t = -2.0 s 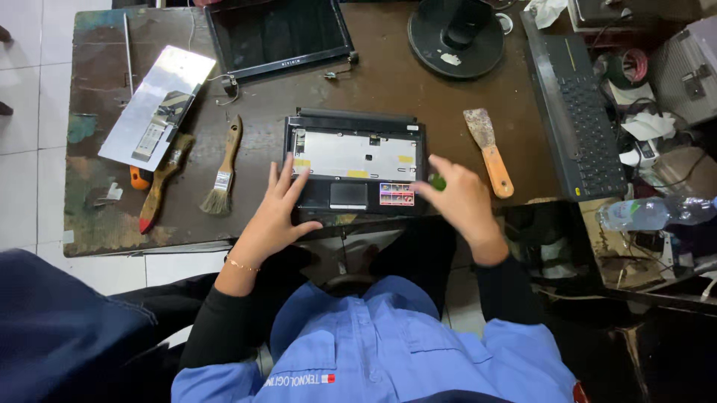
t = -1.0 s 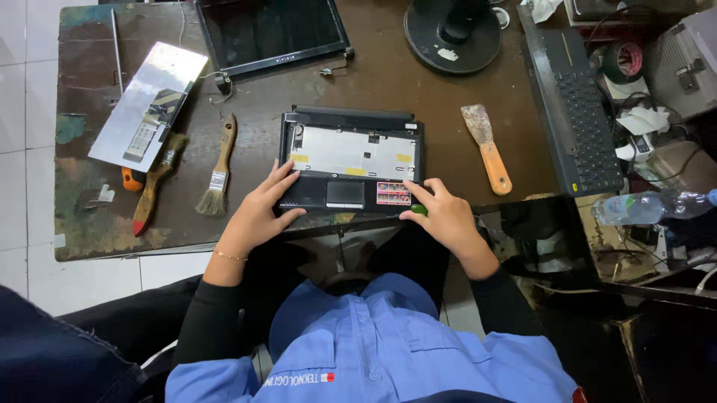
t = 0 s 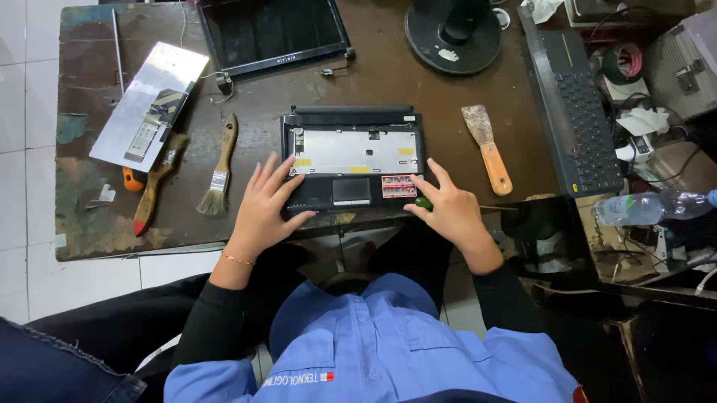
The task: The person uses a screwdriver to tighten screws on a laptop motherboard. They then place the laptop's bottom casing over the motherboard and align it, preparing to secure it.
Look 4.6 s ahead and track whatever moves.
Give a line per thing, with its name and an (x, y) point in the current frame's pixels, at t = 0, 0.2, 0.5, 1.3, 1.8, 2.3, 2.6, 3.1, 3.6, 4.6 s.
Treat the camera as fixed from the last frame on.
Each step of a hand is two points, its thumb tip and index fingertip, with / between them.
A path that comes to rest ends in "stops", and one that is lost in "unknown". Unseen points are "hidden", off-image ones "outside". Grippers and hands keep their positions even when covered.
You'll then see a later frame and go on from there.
green-handled screwdriver: (457, 206) (454, 207) (454, 207) (445, 199) (446, 192) (440, 141) (440, 136) stops
left hand: (315, 212)/(303, 176) (315, 214)/(309, 179) (313, 212)/(309, 182) (320, 215)/(315, 181) (322, 218)/(319, 182) (299, 148)/(279, 116) (299, 153)/(280, 115) (294, 148)/(278, 117) (295, 151)/(285, 114) (293, 133)/(287, 118)
right hand: (411, 208)/(413, 177) (412, 208)/(406, 179) (409, 208)/(405, 181) (400, 211)/(398, 181) (392, 211)/(399, 180) (410, 138)/(426, 131) (415, 132)/(427, 125) (414, 131)/(424, 118) (415, 133)/(417, 111) (411, 134)/(413, 116)

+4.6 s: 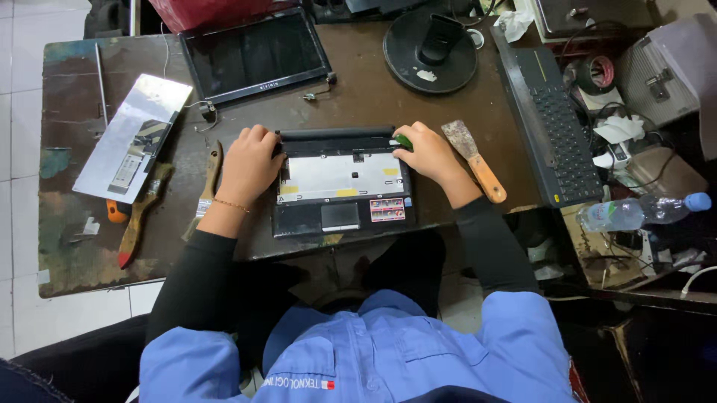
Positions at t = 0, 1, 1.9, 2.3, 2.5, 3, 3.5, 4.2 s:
green-handled screwdriver: (423, 153) (424, 154) (432, 155) (428, 173) stops
left hand: (279, 158)/(272, 144) (278, 156)/(273, 144) (275, 156)/(260, 137) (279, 178)/(266, 167) (276, 173)/(267, 161) (282, 181)/(267, 157) (279, 175)/(268, 152) (290, 182)/(264, 144)
right hand: (395, 154)/(396, 137) (398, 147)/(398, 135) (402, 151)/(412, 138) (403, 172)/(411, 165) (404, 173)/(411, 158) (402, 165)/(410, 154) (405, 167)/(409, 149) (403, 163)/(412, 148)

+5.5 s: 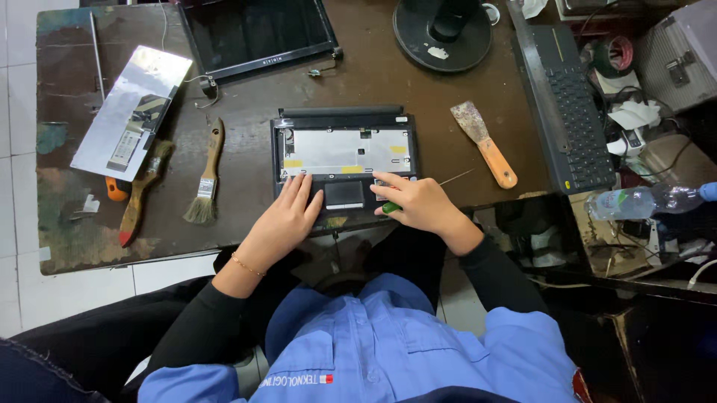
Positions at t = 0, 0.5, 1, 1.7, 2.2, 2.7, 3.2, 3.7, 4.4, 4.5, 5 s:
green-handled screwdriver: (426, 191) (428, 194) (429, 196) (428, 196) (426, 195) (425, 198) (420, 203) (415, 200) (440, 160) (437, 157) (437, 148)
left hand: (309, 210)/(321, 192) (314, 210)/(325, 196) (310, 215)/(320, 197) (305, 217)/(309, 194) (289, 219)/(296, 199) (310, 217)/(312, 204) (308, 216)/(314, 202) (310, 211)/(304, 202) (315, 165)/(306, 127) (321, 164)/(310, 127) (344, 155)/(334, 120)
right hand: (380, 211)/(374, 190) (379, 209)/(371, 187) (379, 209)/(373, 188) (377, 209)/(374, 187) (377, 211)/(374, 189) (376, 210)/(360, 202) (370, 206)/(358, 201) (370, 207)/(361, 201) (395, 150)/(400, 122) (390, 147)/(397, 118) (388, 141)/(391, 119)

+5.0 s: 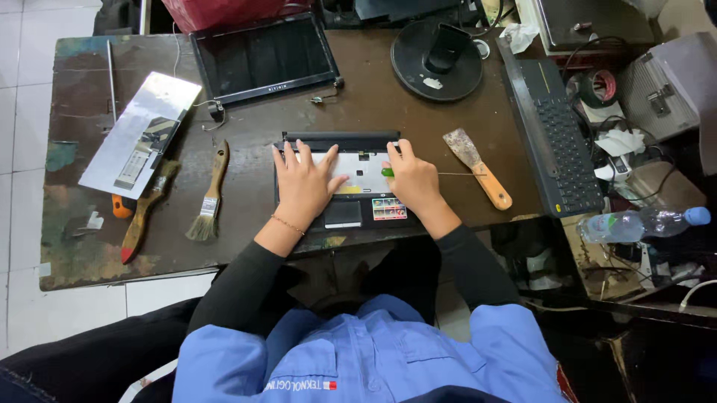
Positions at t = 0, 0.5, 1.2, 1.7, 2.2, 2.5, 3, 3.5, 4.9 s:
black laptop base with silver keyboard tray: (342, 180) (342, 180) (341, 179) (344, 180) (344, 181) (343, 180) (342, 179) (342, 174) (325, 178)
green-handled screwdriver: (432, 174) (420, 167) (411, 165) (423, 149) (442, 149) (446, 156) stops
left hand: (344, 179)/(335, 146) (348, 171)/(340, 147) (345, 171)/(343, 148) (316, 148)/(319, 133) (284, 215)/(279, 187) (283, 208)/(278, 184) (284, 200)/(270, 184) (283, 177)/(278, 185) (266, 202)/(269, 191)
right hand: (386, 166)/(388, 146) (380, 163)/(364, 148) (374, 161)/(363, 148) (370, 172)/(384, 154) (416, 185)/(421, 178) (421, 186)/(413, 181) (382, 229)/(381, 208) (385, 223)/(381, 206) (371, 196)/(370, 183)

